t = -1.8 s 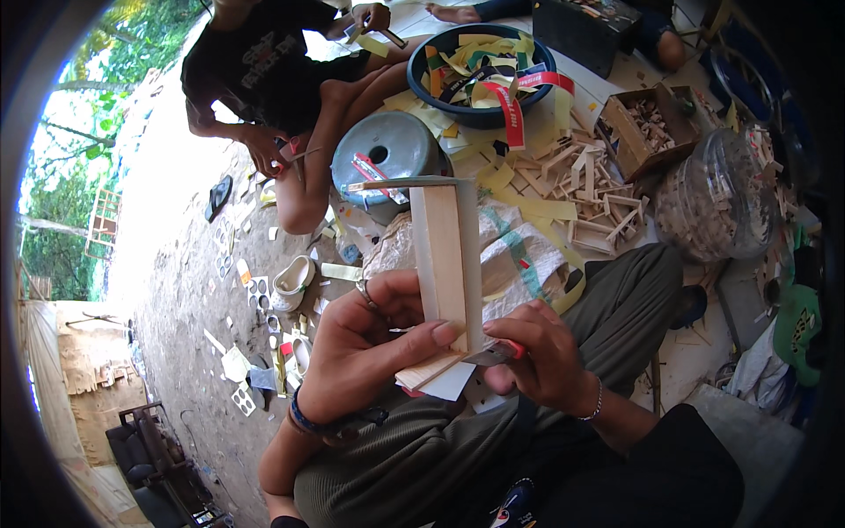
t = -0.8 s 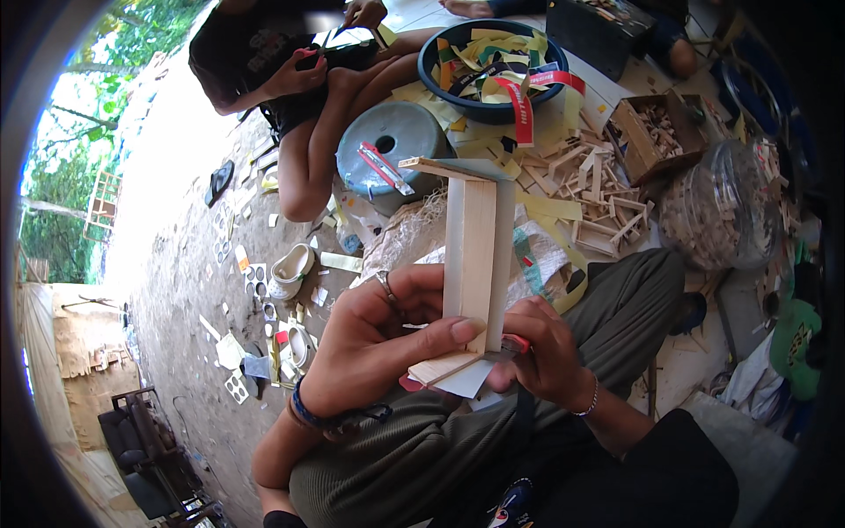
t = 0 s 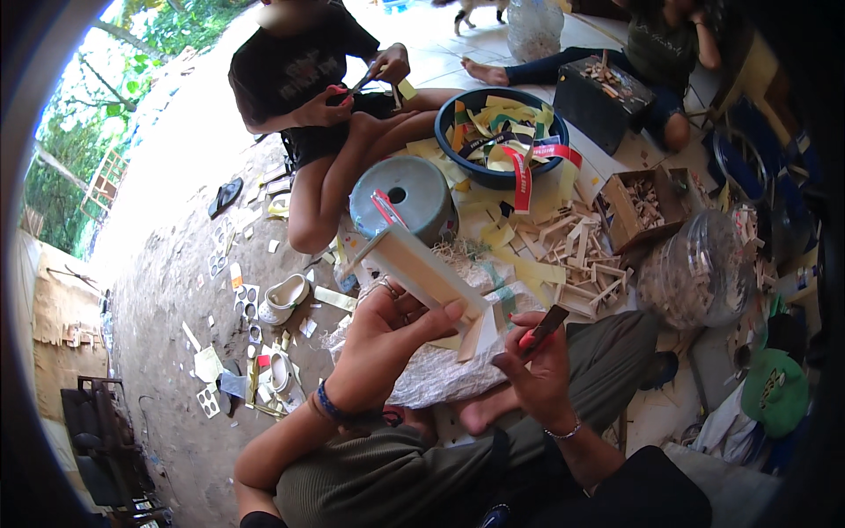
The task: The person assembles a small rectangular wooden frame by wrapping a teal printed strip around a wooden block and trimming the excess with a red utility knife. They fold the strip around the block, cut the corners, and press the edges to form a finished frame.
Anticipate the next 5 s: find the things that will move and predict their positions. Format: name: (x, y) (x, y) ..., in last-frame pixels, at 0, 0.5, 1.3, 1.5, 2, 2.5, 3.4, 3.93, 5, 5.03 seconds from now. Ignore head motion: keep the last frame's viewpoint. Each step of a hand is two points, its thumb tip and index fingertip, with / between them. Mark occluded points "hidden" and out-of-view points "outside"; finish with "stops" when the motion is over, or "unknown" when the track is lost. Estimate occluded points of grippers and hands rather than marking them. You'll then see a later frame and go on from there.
wooden frame with teal printed strip: (425, 277) (432, 291) (474, 312) (471, 315) (456, 294) (464, 299) stops
red utility knife: (536, 335) (527, 298) (536, 272) (538, 278) (510, 365) stops
left hand: (453, 311)/(451, 286) (459, 308)/(442, 274) (454, 325)/(457, 304) (464, 341)/(460, 312) (453, 326)/(454, 293) (459, 335)/(456, 298) stops
right hand: (491, 359)/(517, 322) (490, 303)/(505, 304) (519, 283)/(533, 263) (511, 290)/(527, 265) (493, 373)/(505, 350) (486, 376)/(500, 350) (490, 371)/(500, 344) stops

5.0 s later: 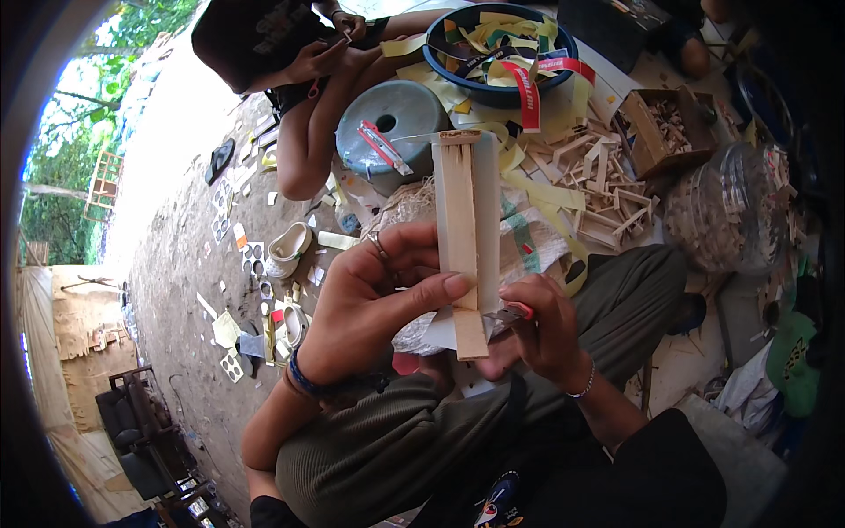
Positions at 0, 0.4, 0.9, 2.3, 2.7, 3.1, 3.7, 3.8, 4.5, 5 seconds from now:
wooden frame with teal printed strip: (462, 238) (460, 238) (457, 240) (487, 311) (462, 317) (459, 328) (459, 333) (459, 332) (454, 338) (457, 343)
red utility knife: (516, 312) (515, 312) (512, 312) (536, 263) (545, 268) (537, 279) (532, 280) (531, 281) stops
left hand: (454, 286)/(450, 233) (454, 289)/(452, 238) (450, 291)/(451, 238) (493, 292)/(485, 252) (464, 265)/(465, 259) (470, 267)/(474, 264) (469, 274)/(472, 269) (467, 274)/(471, 268) (466, 275)/(475, 273) (470, 281)/(479, 277)
right hand: (499, 315)/(506, 291) (498, 316)/(504, 291) (497, 316)/(503, 292) (500, 278)/(496, 263) (528, 281)/(524, 261) (520, 290)/(527, 269) (515, 287)/(520, 265) (513, 287)/(520, 265) (514, 287)/(520, 268) (510, 292)/(519, 272)

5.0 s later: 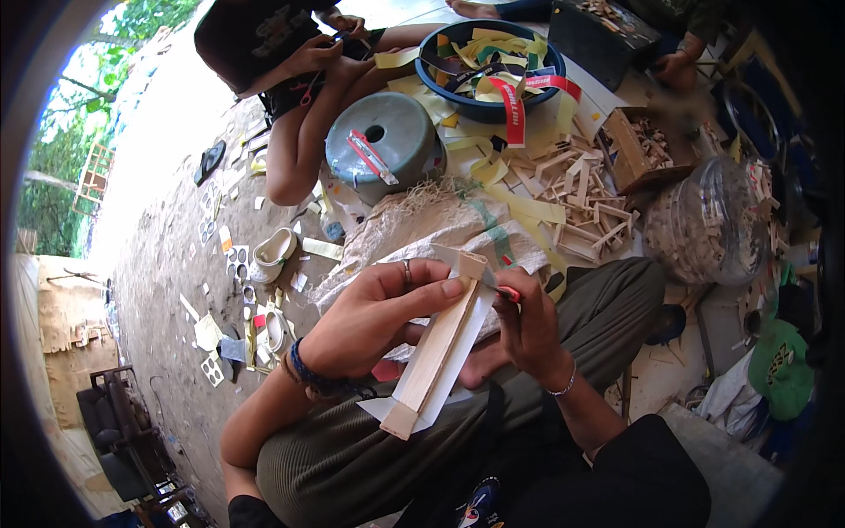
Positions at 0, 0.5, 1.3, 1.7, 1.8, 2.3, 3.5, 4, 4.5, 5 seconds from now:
wooden frame with teal printed strip: (436, 345) (440, 348) (451, 290) (456, 280) (460, 284) (453, 303) (445, 284) stops
red utility knife: (507, 293) (508, 295) hidden hidden hidden hidden hidden hidden (529, 297) (529, 297)
left hand: (450, 285)/(458, 282) (453, 291)/(460, 294) (436, 257)/(437, 233) (427, 252)/(443, 230) (435, 266)/(449, 237) (445, 293)/(447, 271) (442, 271)/(439, 255) (440, 276)/(436, 262) (437, 276)/(434, 261) (426, 262)/(435, 250)
right hand: (489, 298)/(497, 279) (486, 299)/(496, 278) (478, 280)/(468, 266) (460, 285)/(445, 270) (460, 290)/(441, 276) (453, 308)/(439, 293) (430, 322)/(438, 266) (432, 328)/(431, 277) (429, 306)/(427, 281) (437, 307)/(418, 290)

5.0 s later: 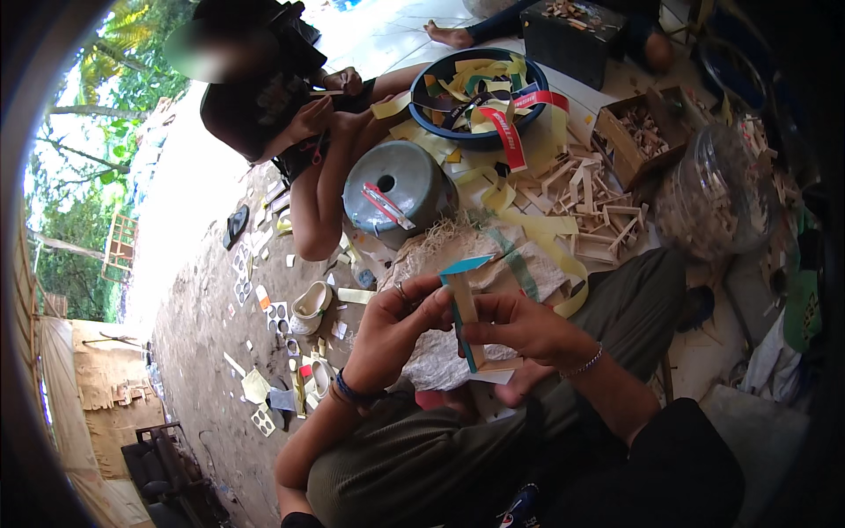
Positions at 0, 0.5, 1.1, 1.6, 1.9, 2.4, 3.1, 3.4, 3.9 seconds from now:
wooden frame with teal printed strip: (466, 317) (462, 319) (467, 325) (484, 291) (479, 287) (466, 290) (475, 290) (476, 286) (466, 290)
left hand: (445, 295)/(454, 283) (441, 296)/(446, 291) (442, 299)/(446, 293) (469, 322)/(465, 307) (467, 322)/(458, 309) (462, 314)/(460, 298) (473, 318)/(466, 305) (478, 322)/(467, 299) (472, 317)/(460, 298)
right hand: (462, 334)/(444, 321) (451, 338)/(444, 320) (451, 323)/(440, 309) (476, 276)/(467, 271) (472, 286)/(468, 279) (500, 280)/(474, 270) (483, 302)/(472, 287) (480, 293)/(473, 283) (474, 299)/(468, 288)

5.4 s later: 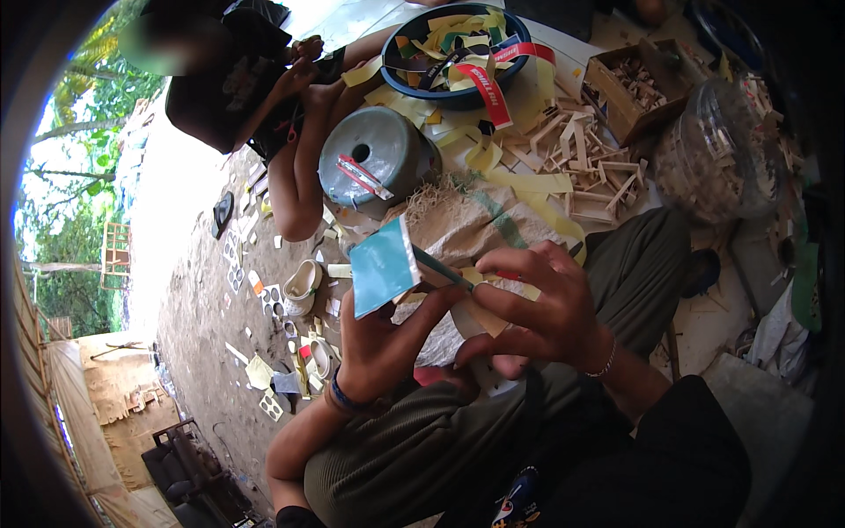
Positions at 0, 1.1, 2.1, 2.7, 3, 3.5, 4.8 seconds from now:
wooden frame with teal printed strip: (425, 275) (479, 268) (497, 283) (491, 285) stops
left hand: (446, 302)/(431, 267) (482, 300)/(472, 268) (489, 322)/(484, 296) (489, 319)/(481, 294) (491, 325)/(481, 302) stops
right hand: (477, 354)/(474, 291) (508, 310)/(506, 281) (510, 277)/(492, 263) (505, 254)/(485, 252) (503, 251)/(483, 247) (519, 246)/(496, 237) (506, 249)/(489, 245)

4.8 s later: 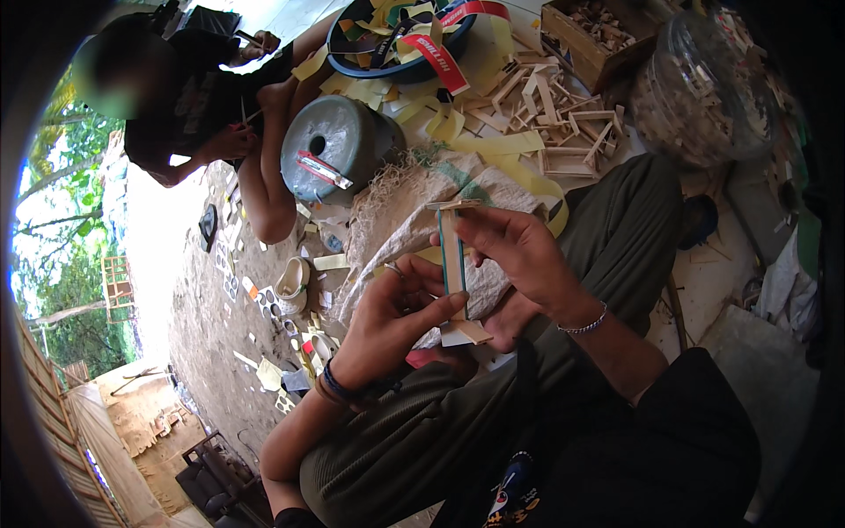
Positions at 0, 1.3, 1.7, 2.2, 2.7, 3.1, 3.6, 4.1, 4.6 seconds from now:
wooden frame with teal printed strip: (453, 268) (457, 319) (433, 309) (409, 292) (381, 271) (387, 276) (409, 274) (413, 267) (412, 264)
left hand: (456, 305)/(444, 282) (434, 299)/(428, 275) (398, 279)/(402, 268) (367, 262)/(352, 241) (354, 274)/(373, 241) (384, 281)/(402, 275) (395, 294)/(407, 285) (398, 282)/(404, 277) (401, 269)/(410, 268)
right hand: (463, 224)/(447, 222) (464, 313)/(438, 285) (500, 308)/(475, 286) (473, 354)/(463, 329) (476, 329)/(447, 306) (467, 352)/(445, 311) (439, 282)/(418, 251) (455, 261)/(423, 246) (454, 254)/(424, 241)

